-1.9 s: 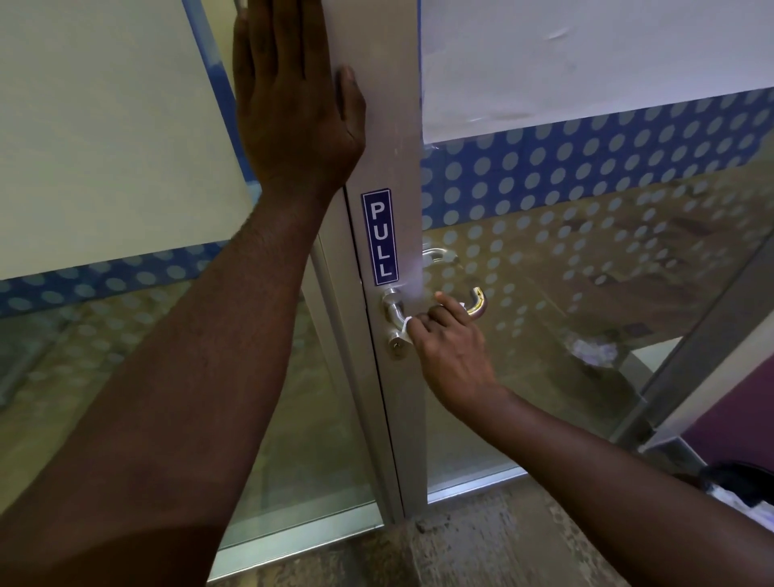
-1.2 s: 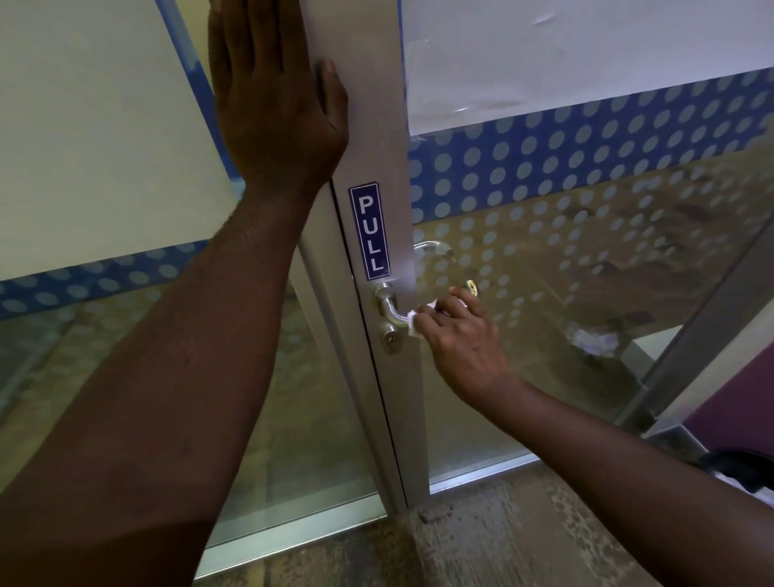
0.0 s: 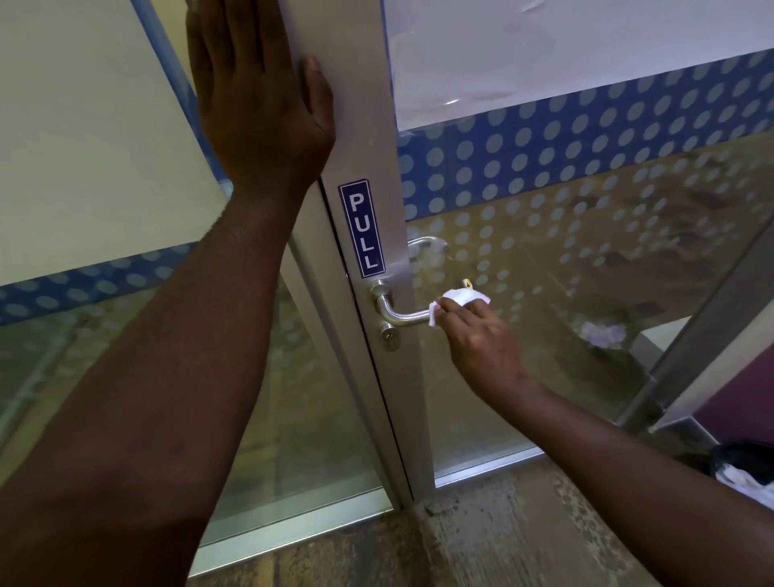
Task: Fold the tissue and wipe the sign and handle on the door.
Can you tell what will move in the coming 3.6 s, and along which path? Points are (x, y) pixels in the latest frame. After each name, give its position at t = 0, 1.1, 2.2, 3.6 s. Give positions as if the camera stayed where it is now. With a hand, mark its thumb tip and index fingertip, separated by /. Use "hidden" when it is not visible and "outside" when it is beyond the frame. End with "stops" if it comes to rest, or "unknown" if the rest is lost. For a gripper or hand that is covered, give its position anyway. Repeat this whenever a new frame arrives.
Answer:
white paper tissue: (458, 300) (455, 301) (466, 289) (383, 311)
right hand: (452, 322)/(438, 304) (441, 322)/(431, 321) (458, 306)/(454, 313) (396, 306)/(394, 291)

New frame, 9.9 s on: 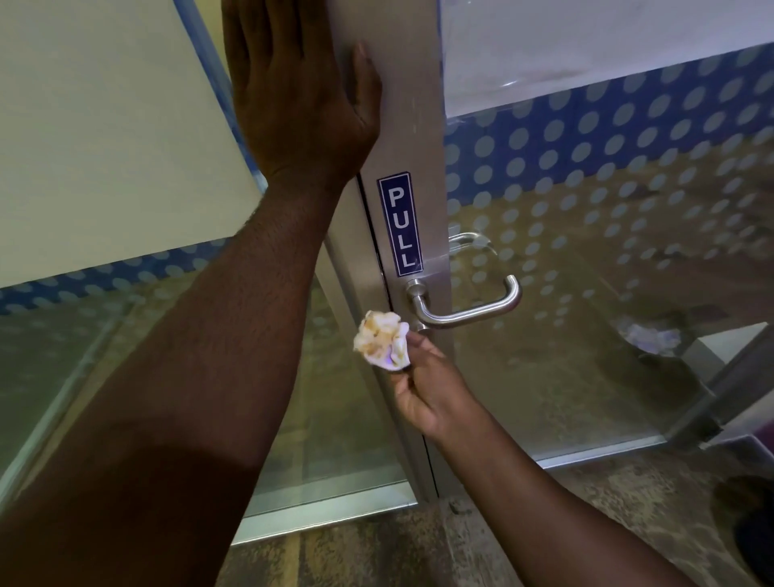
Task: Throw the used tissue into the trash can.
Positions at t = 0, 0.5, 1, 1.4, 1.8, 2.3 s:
white paper tissue: (382, 340) (455, 385) (488, 455) (569, 502) (767, 532) outside
left hand: (355, 33)/outside (448, 285)/(455, 284) (478, 433)/(477, 437) (548, 477)/(550, 473) (737, 507)/(740, 501) outside
right hand: (385, 334)/(382, 325) (466, 381)/(464, 369) (499, 430)/(504, 426) (588, 498)/(587, 492) outside outside

